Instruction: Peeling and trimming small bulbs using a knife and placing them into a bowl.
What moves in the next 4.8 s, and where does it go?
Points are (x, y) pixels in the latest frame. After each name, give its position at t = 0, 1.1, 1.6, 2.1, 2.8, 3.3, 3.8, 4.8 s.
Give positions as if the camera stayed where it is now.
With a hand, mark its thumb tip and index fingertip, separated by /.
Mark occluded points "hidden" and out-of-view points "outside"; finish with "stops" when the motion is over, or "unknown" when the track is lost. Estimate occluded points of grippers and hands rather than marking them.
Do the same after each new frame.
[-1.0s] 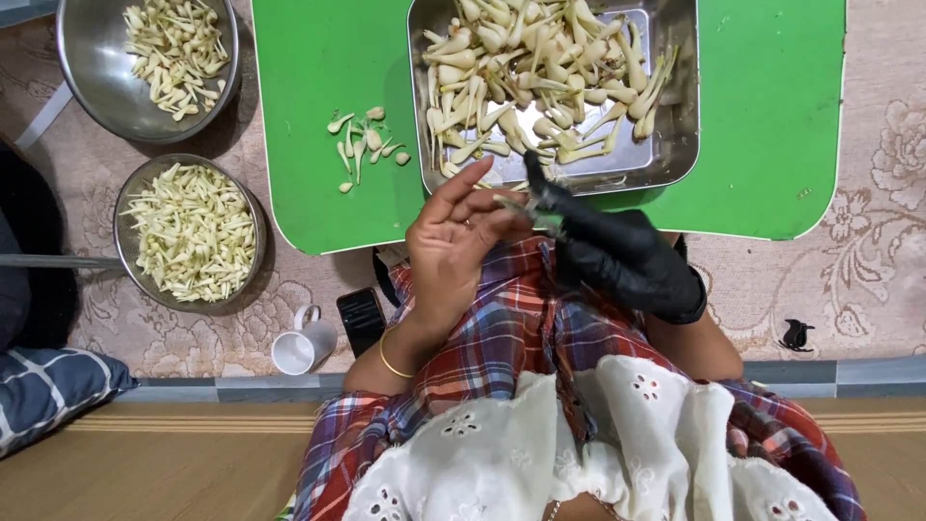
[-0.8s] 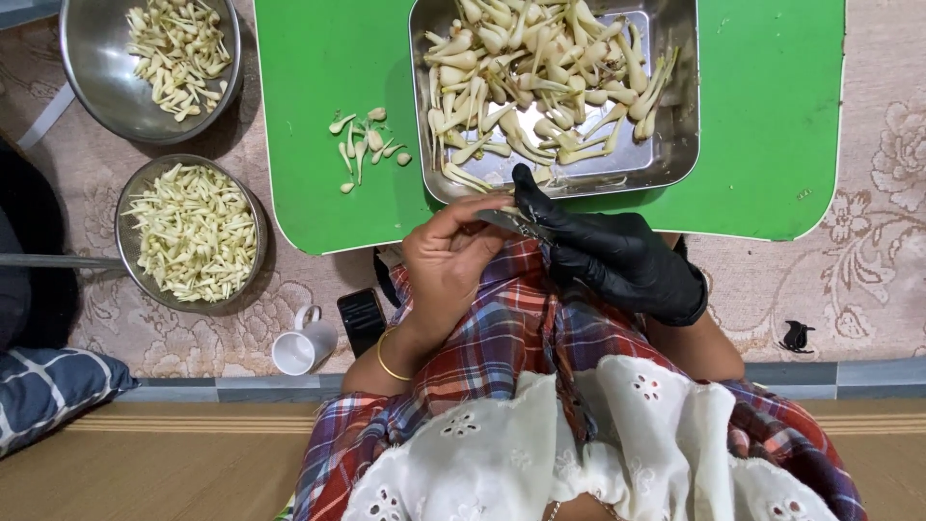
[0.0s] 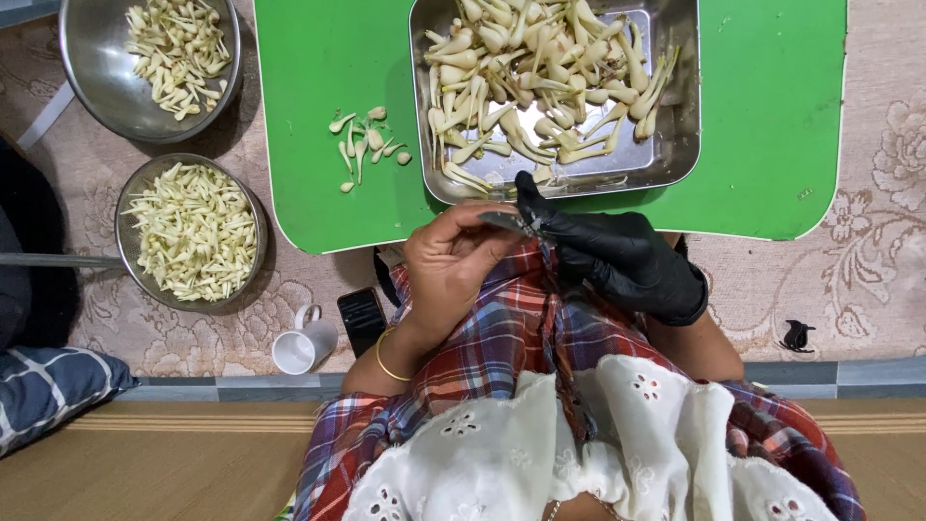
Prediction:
small paring knife: (530, 227) (526, 225) (524, 228) (532, 245) (541, 240) (606, 152) (525, 212) (596, 150)
small pale bulb: hidden (470, 215) (475, 215) (512, 228) (523, 221) (518, 219) (517, 225) (506, 215)
left hand: (512, 235)/(504, 209) (477, 225)/(467, 217) (483, 229)/(477, 223) (508, 243)/(504, 220) (516, 232)/(518, 205) (515, 223)/(518, 199) (512, 224)/(515, 204) (493, 224)/(521, 185)
right hand: (549, 254)/(527, 217) (541, 273)/(529, 204) (543, 266)/(536, 206) (545, 267)/(530, 214) (560, 269)/(541, 212) (608, 210)/(602, 159) (542, 250)/(528, 208) (608, 190)/(592, 150)

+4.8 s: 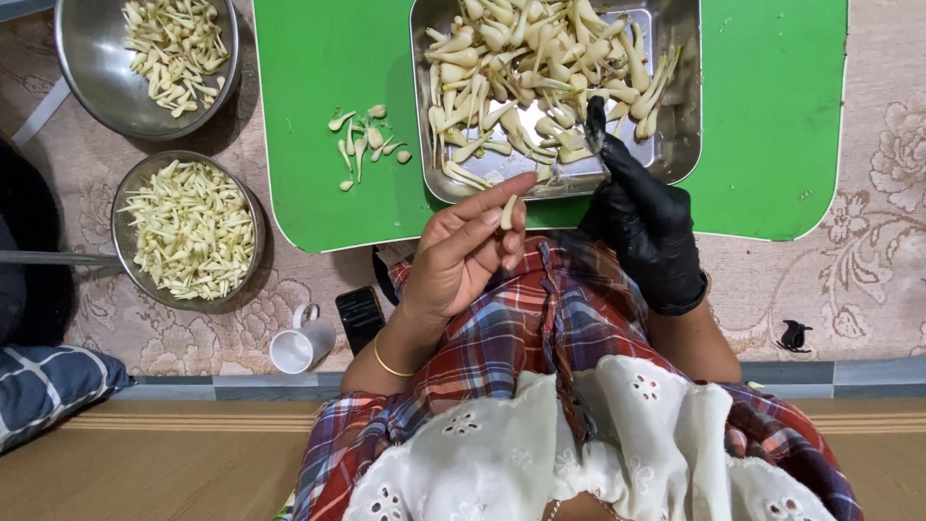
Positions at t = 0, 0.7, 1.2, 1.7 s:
small pale bulb: (508, 213) (515, 213) (133, 207) (124, 225)
left hand: (495, 222)/(523, 183) (523, 222)/(522, 195) (145, 195)/(115, 172) (183, 175)/(182, 169)
right hand: (611, 189)/(595, 148) (608, 183)/(598, 145) (618, 176)/(620, 112) (595, 181)/(602, 162)

